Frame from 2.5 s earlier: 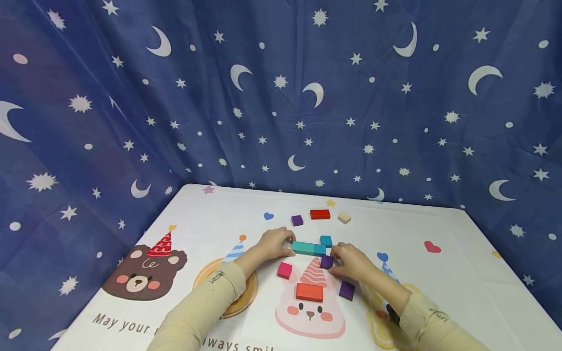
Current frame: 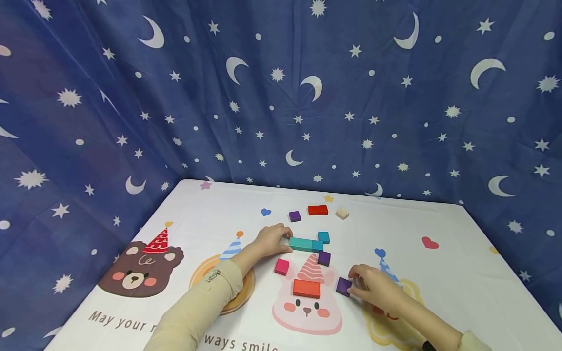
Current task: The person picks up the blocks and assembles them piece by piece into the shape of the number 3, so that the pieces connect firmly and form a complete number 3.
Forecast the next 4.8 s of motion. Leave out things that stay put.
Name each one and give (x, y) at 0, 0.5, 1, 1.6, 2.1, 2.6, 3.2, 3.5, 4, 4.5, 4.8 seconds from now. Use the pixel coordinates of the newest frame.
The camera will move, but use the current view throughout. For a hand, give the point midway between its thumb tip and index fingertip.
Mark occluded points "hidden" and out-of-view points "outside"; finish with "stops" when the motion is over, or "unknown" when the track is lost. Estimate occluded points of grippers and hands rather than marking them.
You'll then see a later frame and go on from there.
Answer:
purple square block: (344, 286) (344, 286) (344, 286) (344, 285) (341, 281) (334, 275) (327, 273) (324, 273) stops
right hand: (347, 285) (345, 291) (346, 291) (348, 291) (345, 286) (336, 280) (329, 277) (327, 277) stops

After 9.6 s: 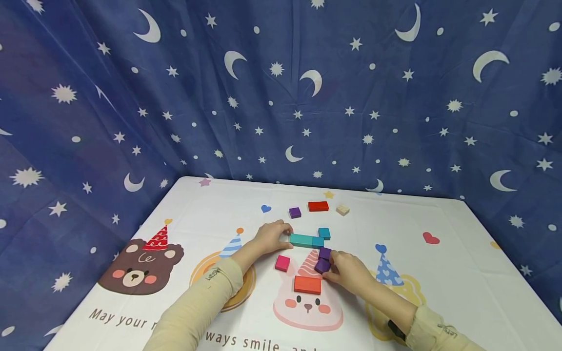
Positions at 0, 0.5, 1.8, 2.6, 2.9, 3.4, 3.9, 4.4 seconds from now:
left hand: (292, 241) (292, 241) (292, 241) (291, 239) (287, 252) (281, 264) stops
right hand: (325, 272) (325, 272) (326, 273) (330, 271) (332, 278) (325, 285) (319, 282) (310, 284)

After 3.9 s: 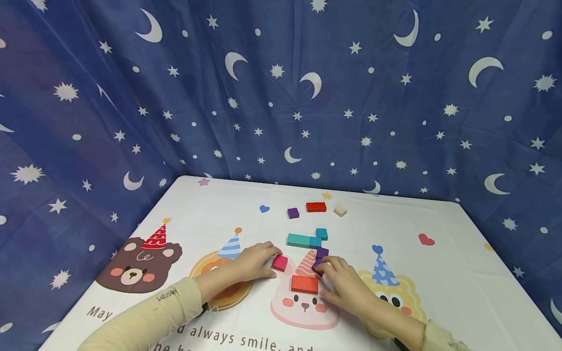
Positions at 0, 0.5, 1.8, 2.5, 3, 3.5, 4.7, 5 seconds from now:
orange rectangular block: (305, 284) (305, 284) (305, 283) (301, 280) (298, 273) stops
right hand: (317, 281) (307, 284) (312, 285) (309, 282) (305, 274) stops

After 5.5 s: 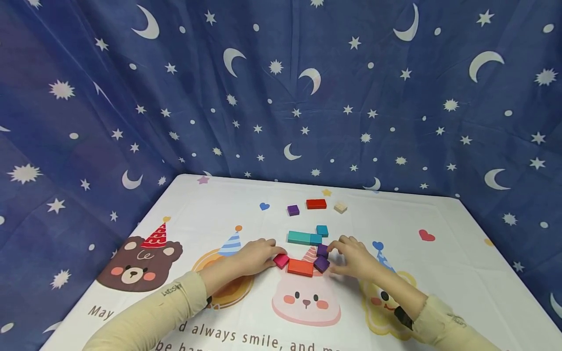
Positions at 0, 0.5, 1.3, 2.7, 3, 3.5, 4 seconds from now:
left hand: (281, 260) (280, 259) (284, 262) (284, 265) (285, 264) (288, 265) (295, 268)
right hand: (327, 262) (317, 269) (323, 248) (326, 254) (323, 253) (316, 266) (322, 269)

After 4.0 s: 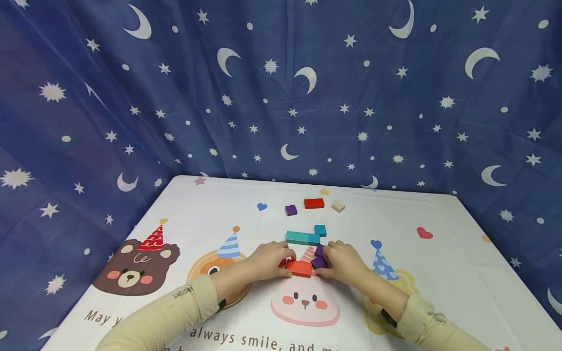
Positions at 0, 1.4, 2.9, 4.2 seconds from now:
left hand: (293, 269) (291, 267) (293, 267) (279, 258)
right hand: (320, 269) (321, 269) (321, 267) (300, 270)

